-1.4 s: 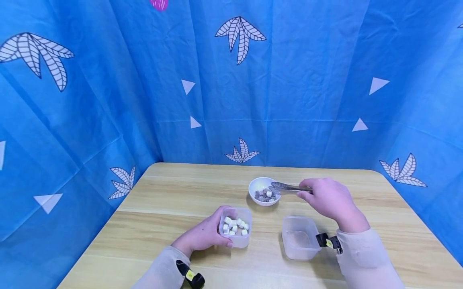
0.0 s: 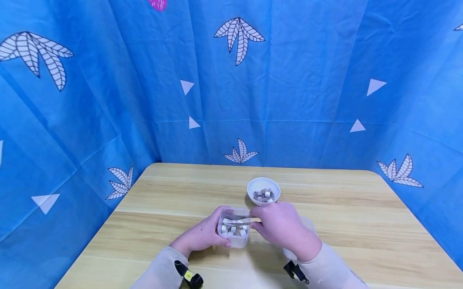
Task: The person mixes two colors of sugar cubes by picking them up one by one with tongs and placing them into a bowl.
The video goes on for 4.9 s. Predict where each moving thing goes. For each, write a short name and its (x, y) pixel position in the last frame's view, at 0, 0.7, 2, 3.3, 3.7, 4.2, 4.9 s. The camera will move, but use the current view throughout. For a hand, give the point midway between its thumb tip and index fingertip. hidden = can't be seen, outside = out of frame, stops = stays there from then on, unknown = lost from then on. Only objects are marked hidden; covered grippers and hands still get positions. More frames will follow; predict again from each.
metal tongs: (244, 221) (247, 215) (277, 194) (248, 218) (243, 224) (245, 224) (258, 204)
white sugar cube: (224, 228) (224, 228) (224, 228) (224, 228) (224, 228) (226, 226) (237, 204)
right hand: (249, 224) (254, 217) (284, 201) (256, 217) (250, 226) (251, 226) (266, 207)

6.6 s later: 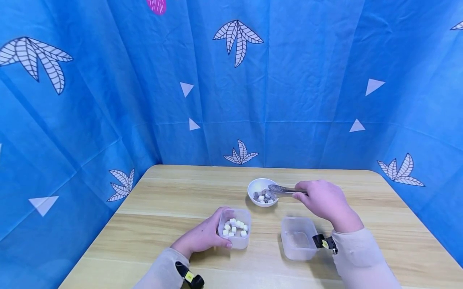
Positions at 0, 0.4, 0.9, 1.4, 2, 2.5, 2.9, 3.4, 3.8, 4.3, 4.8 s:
metal tongs: (287, 191) (274, 191) (256, 208) (248, 217) (247, 218) (259, 201) (276, 189) (281, 192) (284, 192) (273, 191) (255, 209)
white sugar cube: (233, 221) (233, 221) (233, 221) (233, 221) (234, 221) (239, 200) (258, 187) hidden hidden hidden hidden
right hand: (291, 195) (281, 197) (263, 210) (253, 219) (252, 218) (265, 206) (283, 196) (288, 197) (289, 198) (280, 197) (262, 211)

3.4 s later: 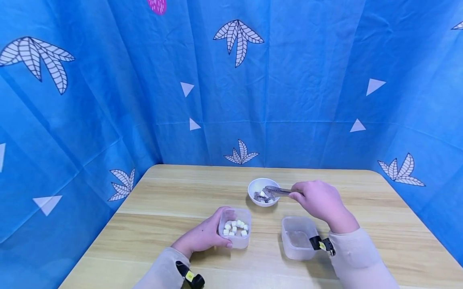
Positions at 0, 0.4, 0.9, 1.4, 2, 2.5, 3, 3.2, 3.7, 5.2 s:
metal tongs: (281, 191) (284, 191) (273, 190) (254, 208) (245, 217) (249, 213) (265, 196) (274, 194) (283, 191) (256, 208)
white sugar cube: (242, 225) (242, 225) (242, 225) (242, 225) (240, 219) (238, 214) (250, 197) (259, 194) hidden hidden
right hand: (288, 196) (289, 197) (279, 196) (262, 210) (252, 221) (255, 215) (273, 202) (281, 199) (290, 194) (264, 208)

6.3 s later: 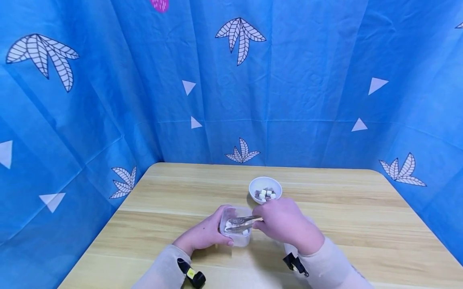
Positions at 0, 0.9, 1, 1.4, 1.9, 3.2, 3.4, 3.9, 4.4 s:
metal tongs: (245, 222) (260, 198) (259, 198) (249, 217) (245, 222) (277, 190) (281, 190) (285, 190) (271, 191)
white sugar cube: hidden (227, 229) (227, 229) (227, 229) (229, 228) (262, 191) hidden hidden hidden
right hand: (253, 226) (269, 202) (267, 203) (255, 219) (252, 225) (285, 193) (288, 194) (290, 194) (279, 195)

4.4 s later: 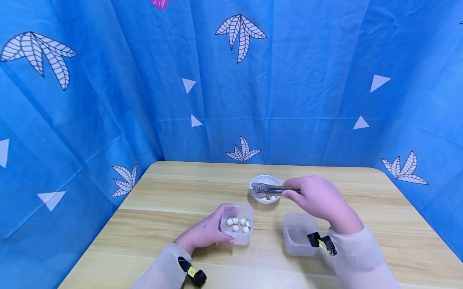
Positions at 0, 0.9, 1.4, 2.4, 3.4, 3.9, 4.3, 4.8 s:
metal tongs: (271, 189) (246, 214) (247, 212) (266, 190) (274, 191) (266, 191) (254, 206) (244, 217)
white sugar cube: (230, 222) (230, 222) (230, 216) (246, 189) (257, 191) hidden hidden hidden
right hand: (280, 193) (251, 217) (250, 214) (275, 194) (280, 194) (274, 195) (261, 208) (251, 221)

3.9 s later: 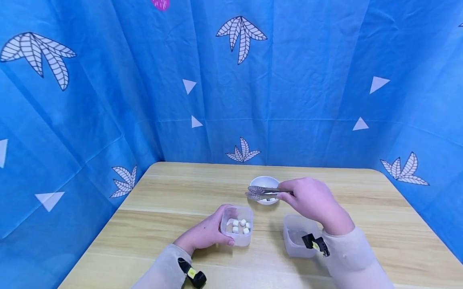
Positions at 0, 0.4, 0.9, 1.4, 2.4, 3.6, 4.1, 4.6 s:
metal tongs: (267, 192) (255, 207) (245, 218) (245, 218) (264, 194) (287, 187) (282, 186) (265, 199)
white sugar cube: (236, 222) (236, 222) (235, 223) (235, 224) (249, 194) hidden hidden hidden
right hand: (274, 196) (261, 209) (252, 222) (251, 222) (273, 196) (294, 190) (291, 188) (275, 200)

